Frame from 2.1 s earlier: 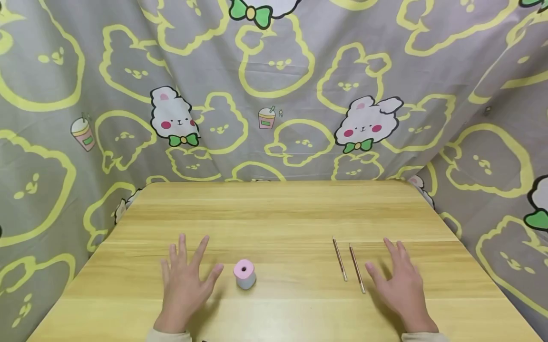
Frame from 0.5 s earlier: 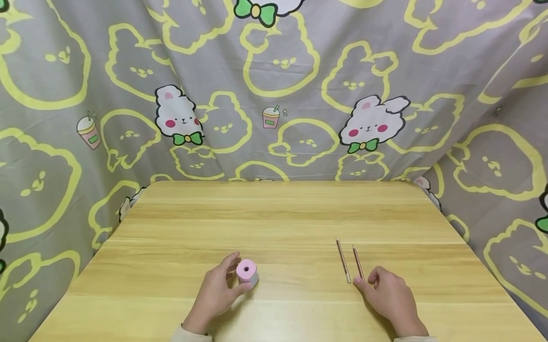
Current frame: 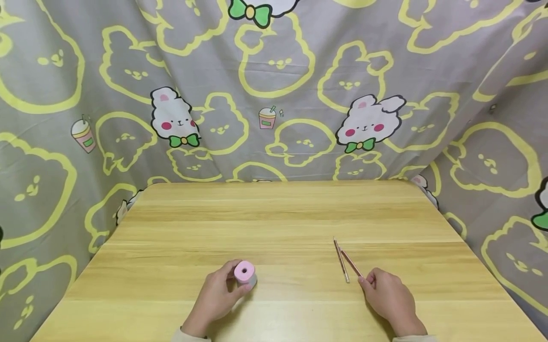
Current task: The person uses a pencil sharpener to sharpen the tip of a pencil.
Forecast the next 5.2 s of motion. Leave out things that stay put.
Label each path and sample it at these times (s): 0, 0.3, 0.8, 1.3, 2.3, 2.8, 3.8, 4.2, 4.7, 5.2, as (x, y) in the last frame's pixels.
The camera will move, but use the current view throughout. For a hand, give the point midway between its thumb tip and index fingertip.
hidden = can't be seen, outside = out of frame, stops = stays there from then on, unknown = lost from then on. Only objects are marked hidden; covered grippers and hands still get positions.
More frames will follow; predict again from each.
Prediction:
blue pencil sharpener with pink lid: (245, 276) (245, 275) (245, 274) (247, 273) (268, 281) (269, 285) (272, 290) stops
red striped pencil: (353, 267) (356, 265) (353, 255) (335, 262) (311, 280) (303, 285) stops
left hand: (247, 277) (248, 277) (248, 276) (253, 276) (276, 283) (279, 288) (280, 294) stops
right hand: (366, 287) (367, 285) (363, 269) (349, 273) (326, 285) (318, 290) stops

